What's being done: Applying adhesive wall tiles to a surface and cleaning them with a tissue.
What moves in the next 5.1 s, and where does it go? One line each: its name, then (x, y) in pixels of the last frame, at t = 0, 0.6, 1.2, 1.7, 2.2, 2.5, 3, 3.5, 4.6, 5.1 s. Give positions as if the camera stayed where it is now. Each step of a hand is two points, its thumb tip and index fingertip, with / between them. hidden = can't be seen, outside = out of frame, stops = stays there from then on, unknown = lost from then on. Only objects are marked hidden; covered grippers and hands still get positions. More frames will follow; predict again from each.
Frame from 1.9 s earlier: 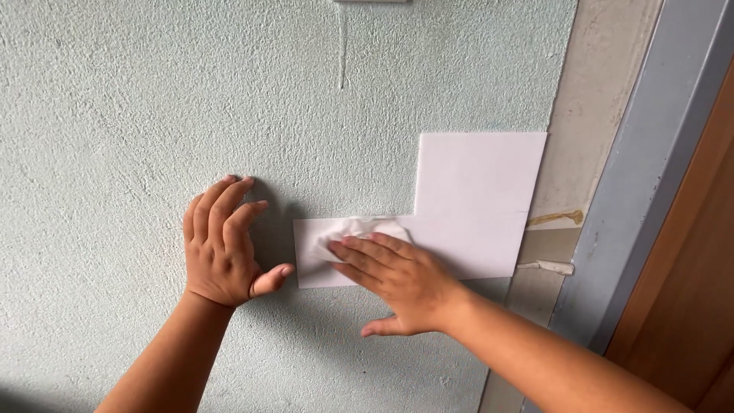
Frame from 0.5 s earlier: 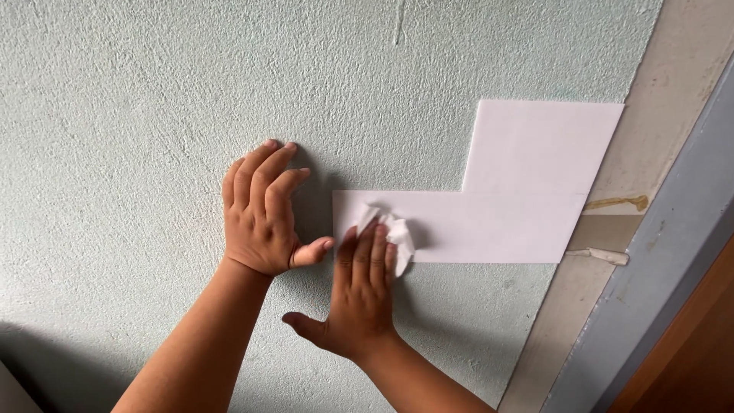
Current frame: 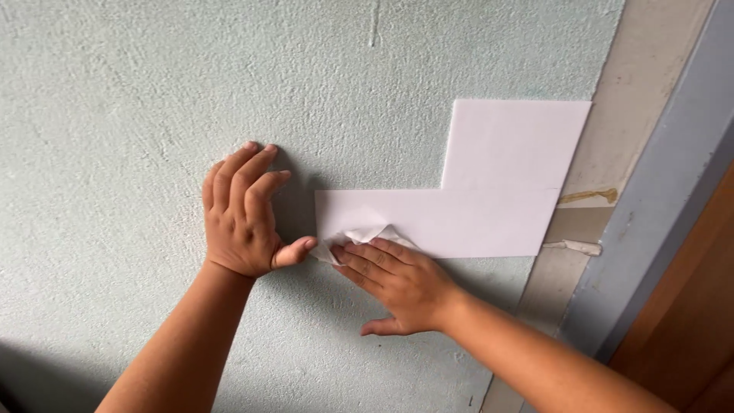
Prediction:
crumpled white tissue: (360, 240) (503, 235) (534, 229) (565, 225) (559, 200) (539, 190) (530, 191) (536, 194) (558, 178) (534, 182)
left hand: (317, 241)/(284, 172) (317, 238)/(281, 170) (315, 237)/(277, 169) (310, 235)/(269, 171) stops
right hand: (355, 329)/(336, 260) (487, 308)/(477, 250) (522, 260)/(509, 250) (578, 222)/(575, 203) (575, 207)/(580, 184) (554, 208)/(557, 193) (531, 200)/(543, 191) (534, 202)/(549, 194) (549, 189)/(559, 187) (531, 191)/(542, 186)

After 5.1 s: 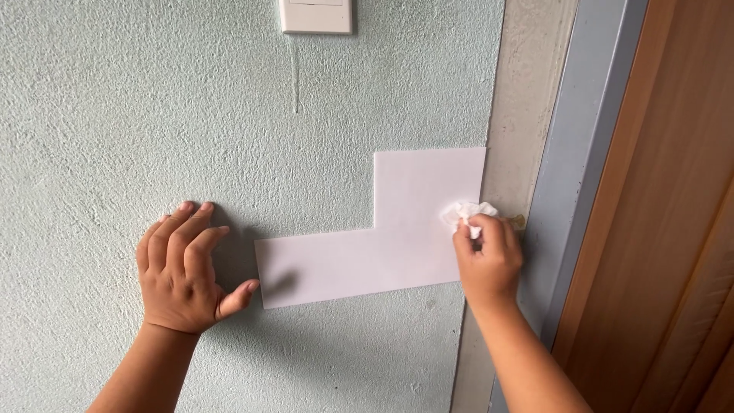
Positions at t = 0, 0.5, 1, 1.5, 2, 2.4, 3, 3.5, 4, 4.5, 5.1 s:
crumpled white tissue: (467, 217) (474, 217) (480, 222) (469, 227) (457, 179) (429, 248) (424, 267) (409, 206) (399, 192) (453, 171) (398, 232)
right hand: (466, 225)/(473, 220) (478, 228)/(487, 220) (482, 235)/(490, 220) (462, 239)/(460, 229) (459, 191)/(465, 174) (433, 253)/(432, 249) (417, 274)/(423, 261) (403, 211)/(398, 204) (395, 201)/(390, 193) (448, 184)/(445, 177) (396, 240)/(387, 231)

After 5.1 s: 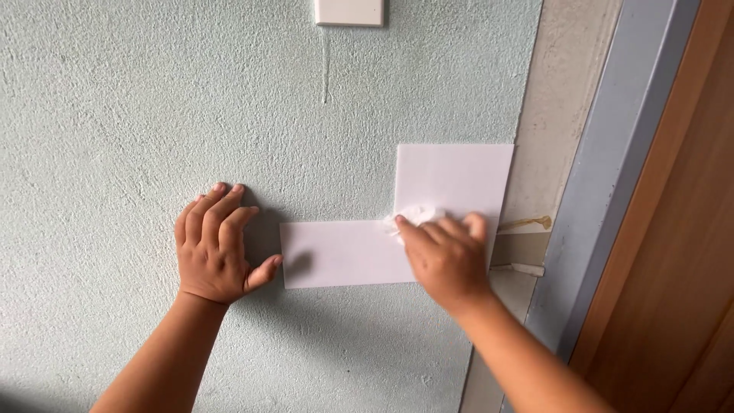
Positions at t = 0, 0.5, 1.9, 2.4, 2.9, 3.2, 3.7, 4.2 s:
crumpled white tissue: (413, 219) (392, 217) (404, 263) (432, 246) (374, 247) (308, 286) outside outside
left hand: (287, 258)/(254, 207) (287, 260)/(254, 206) (286, 255)/(256, 204) (289, 252)/(259, 205) (291, 258)/(261, 207) (291, 252)/(265, 197) outside outside
right hand: (410, 227)/(402, 217) (383, 223)/(381, 218) (398, 269)/(394, 260) (427, 259)/(429, 248) (365, 249)/(363, 244) (309, 295)/(312, 292) outside outside

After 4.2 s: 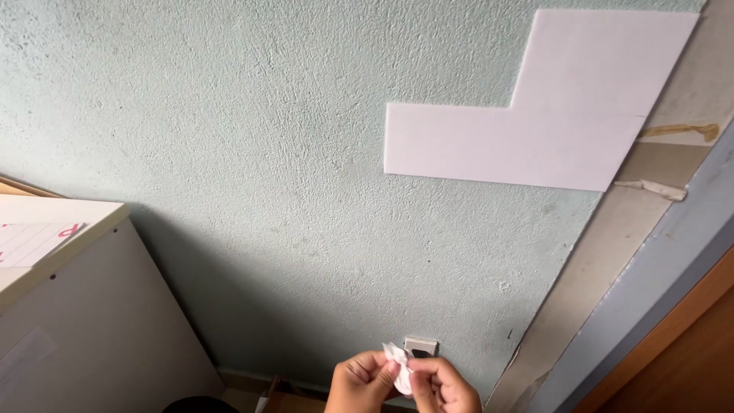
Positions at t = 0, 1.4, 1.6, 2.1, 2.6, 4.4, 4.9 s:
crumpled white tissue: (399, 366) outside outside outside stops
small white tile with red-lettered backing: (34, 243) (34, 243) (34, 243) (34, 243) (34, 243) (34, 243) (63, 268)
left hand: (396, 369)/(402, 365) (107, 401)/(120, 407) outside outside outside outside (90, 296)/(100, 288)
right hand: (410, 381)/(407, 372) (301, 374)/(284, 348) (285, 370)/(260, 357) (294, 362)/(277, 359) (278, 380)/(268, 375) (311, 363)/(304, 349) unknown

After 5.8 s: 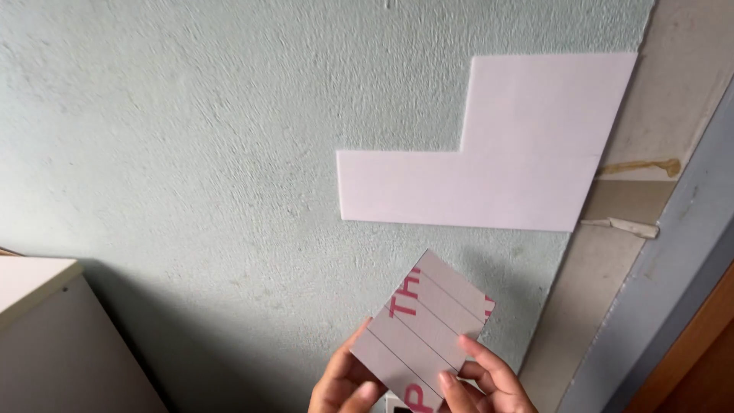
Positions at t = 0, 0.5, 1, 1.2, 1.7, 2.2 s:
small white tile with red-lettered backing: (422, 329) (429, 320) (423, 381) (415, 382) (410, 338) (376, 366)
left hand: (373, 389)/(373, 327) (386, 359)/(386, 334) (370, 385)/(366, 379) (358, 373)/(367, 384) (354, 358)/(367, 350) (327, 378)/(374, 327)
right hand: (446, 389)/(463, 346) (425, 412)/(463, 308) (474, 378)/(475, 356) (469, 368)/(473, 338) (471, 354)/(460, 364) (433, 369)/(424, 384)

